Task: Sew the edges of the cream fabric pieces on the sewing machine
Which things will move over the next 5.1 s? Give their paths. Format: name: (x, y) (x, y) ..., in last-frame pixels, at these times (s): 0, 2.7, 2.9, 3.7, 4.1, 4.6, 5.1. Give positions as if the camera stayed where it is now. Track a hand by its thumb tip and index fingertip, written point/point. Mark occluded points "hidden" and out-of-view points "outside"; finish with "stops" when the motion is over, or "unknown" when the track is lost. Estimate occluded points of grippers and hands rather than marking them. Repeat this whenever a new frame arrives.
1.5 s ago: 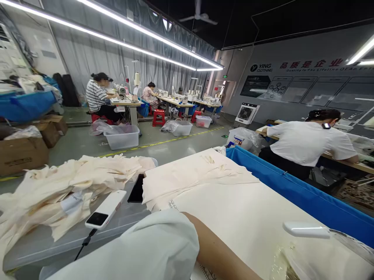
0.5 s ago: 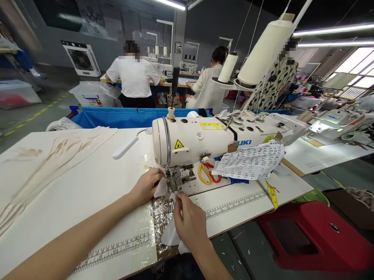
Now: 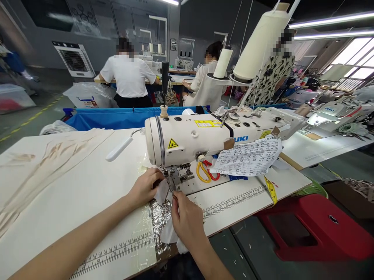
cream fabric piece: (167, 208) (178, 239) (175, 237) (168, 227) (164, 223) (165, 221) (164, 215)
wooden-handled awl: (174, 196) hidden (189, 237) (180, 215) (176, 209) (176, 210) (176, 213)
left hand: (163, 180)/(164, 181) (159, 187)/(167, 184) (159, 187)/(168, 186) (157, 187)/(167, 182) (158, 190)/(168, 183) (161, 188)/(167, 184) (161, 179)/(164, 182)

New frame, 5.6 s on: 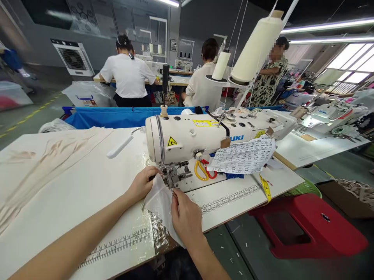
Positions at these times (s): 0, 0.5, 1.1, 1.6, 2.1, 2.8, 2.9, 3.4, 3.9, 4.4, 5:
cream fabric piece: (160, 202) (160, 202) (159, 204) (160, 203) (161, 209) (164, 226) (166, 226) (168, 224) (170, 220) (165, 211) (161, 205)
wooden-handled awl: (174, 194) (173, 192) (170, 191) (171, 189) (173, 194) (184, 230) (184, 228) (176, 218) (172, 211) (173, 206) (174, 210)
left hand: (160, 175)/(162, 179) (161, 176)/(163, 179) (163, 177)/(162, 176) (157, 176)/(164, 178) (156, 180)/(165, 184) (156, 194)/(170, 185) (158, 194)/(169, 185) (161, 198)/(171, 181) unknown
right hand: (177, 197)/(172, 191) (176, 195)/(171, 189) (171, 198)/(170, 190) (171, 196)/(171, 192) (175, 208)/(173, 200) (190, 237)/(180, 227) (190, 235)/(179, 226) (182, 231)/(176, 222) (176, 222)/(175, 216) (179, 213)/(170, 208) (175, 212)/(169, 208)

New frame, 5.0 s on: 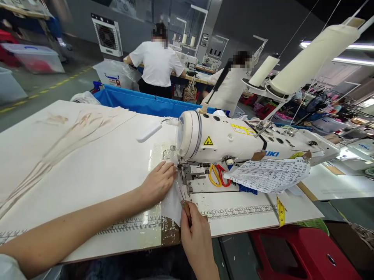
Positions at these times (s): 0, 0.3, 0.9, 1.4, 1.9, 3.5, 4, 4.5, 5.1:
cream fabric piece: (172, 198) (176, 193) (169, 169) (169, 164) (168, 160) (167, 151) (167, 147) stops
wooden-handled awl: (185, 207) (187, 214) (204, 217) (205, 218) (206, 216) (180, 193) (181, 197) (182, 201) (185, 208)
left hand: (171, 180)/(177, 173) (179, 197)/(182, 183) (179, 196)/(182, 183) (179, 198)/(182, 183) (179, 198)/(182, 183) (171, 180)/(177, 174) outside/(5, 197) outside outside
right hand: (187, 210)/(180, 203) (189, 218)/(181, 216) (198, 215)/(192, 212) (198, 215)/(193, 212) (199, 216)/(198, 207) (174, 204)/(174, 195) unknown

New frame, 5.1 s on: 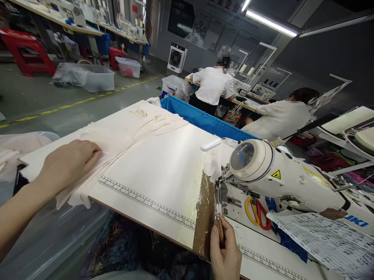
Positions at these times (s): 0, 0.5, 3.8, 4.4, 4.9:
wooden-handled awl: (220, 227) (207, 217) hidden hidden outside
cream fabric piece: (111, 142) (109, 139) (213, 230) (217, 229) (220, 232)
left hand: (100, 152)/(97, 157) (104, 154)/(101, 160) (214, 210)/(218, 201) stops
right hand: (216, 226)/(216, 218) (200, 212)/(195, 207) unknown

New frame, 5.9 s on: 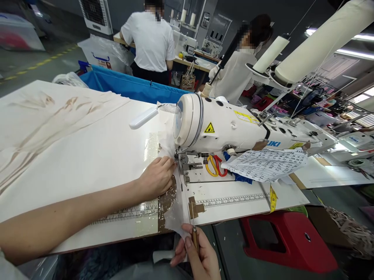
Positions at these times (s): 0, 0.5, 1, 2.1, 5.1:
wooden-handled awl: (195, 235) (194, 235) (191, 223) (190, 188) (191, 234)
cream fabric piece: (178, 204) (177, 201) (177, 195) (178, 193) (179, 219)
left hand: (171, 176)/(176, 164) (172, 178)/(177, 165) (173, 182)/(178, 171) (173, 163)/(174, 165) (164, 172)/(178, 167)
right hand: (189, 234)/(181, 227) (188, 231)/(181, 226) (184, 218)/(178, 216) (192, 193)/(189, 183) (185, 238)/(176, 237)

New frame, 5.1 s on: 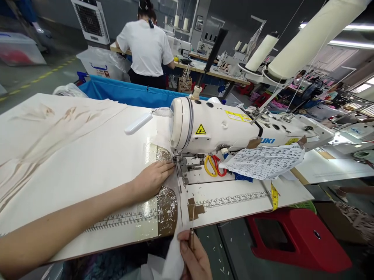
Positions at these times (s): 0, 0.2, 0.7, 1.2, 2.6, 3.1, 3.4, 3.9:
wooden-handled awl: (192, 236) (194, 236) (191, 217) (188, 202) (182, 200) (183, 183) stops
cream fabric piece: (179, 222) (176, 232) (175, 219) (173, 212) (166, 197) (169, 187) (167, 187) (168, 184)
left hand: (162, 175)/(176, 169) (166, 172)/(175, 168) (165, 170)/(176, 167) (165, 171)/(175, 167) (171, 162)/(171, 165) (173, 161)/(172, 165) (173, 161)/(172, 165) (171, 164)/(172, 164)
right hand: (185, 240)/(176, 240) (186, 232)/(179, 231) (186, 216)/(180, 211) (185, 202)/(179, 197) (182, 202)/(176, 193) (185, 187)/(181, 178) stops

